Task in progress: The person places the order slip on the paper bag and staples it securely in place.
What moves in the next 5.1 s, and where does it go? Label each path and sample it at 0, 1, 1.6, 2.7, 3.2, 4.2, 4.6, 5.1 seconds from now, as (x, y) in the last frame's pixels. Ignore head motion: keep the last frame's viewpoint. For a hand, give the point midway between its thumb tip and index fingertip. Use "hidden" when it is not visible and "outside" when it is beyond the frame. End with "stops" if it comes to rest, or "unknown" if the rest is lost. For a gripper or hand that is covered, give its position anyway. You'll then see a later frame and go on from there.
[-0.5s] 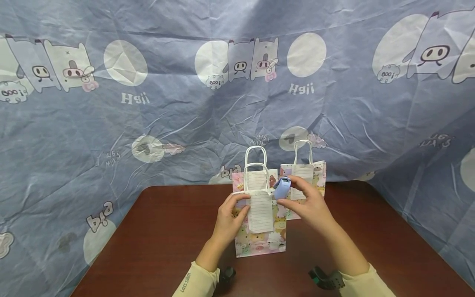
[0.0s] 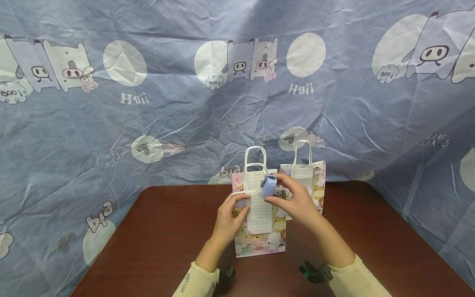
light blue stapler: (269, 186) (259, 187) (258, 189) stops
right hand: (273, 188) (262, 189) (262, 190) (260, 193) stops

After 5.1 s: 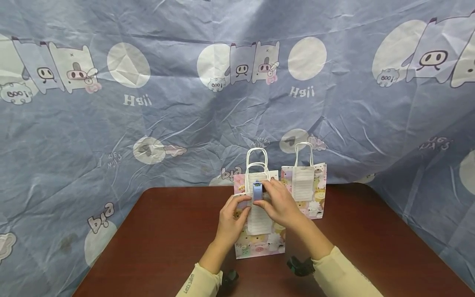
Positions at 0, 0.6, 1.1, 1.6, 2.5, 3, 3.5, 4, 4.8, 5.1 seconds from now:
light blue stapler: (258, 192) (257, 195) (257, 194) (262, 194) (287, 192) (309, 193) (320, 194) (328, 199) (334, 218) (333, 223)
cartoon paper bag with order slip: (260, 224) (260, 224) (260, 224) (261, 224) (250, 216) (233, 208) (218, 205) (205, 202) stops
left hand: (256, 204) (256, 203) (256, 203) (257, 204) (243, 196) (225, 189) (207, 184) (191, 183) (190, 186) (194, 187)
right hand: (260, 194) (260, 196) (259, 195) (263, 195) (286, 193) (309, 194) (326, 193) (334, 197) (339, 213) (339, 217)

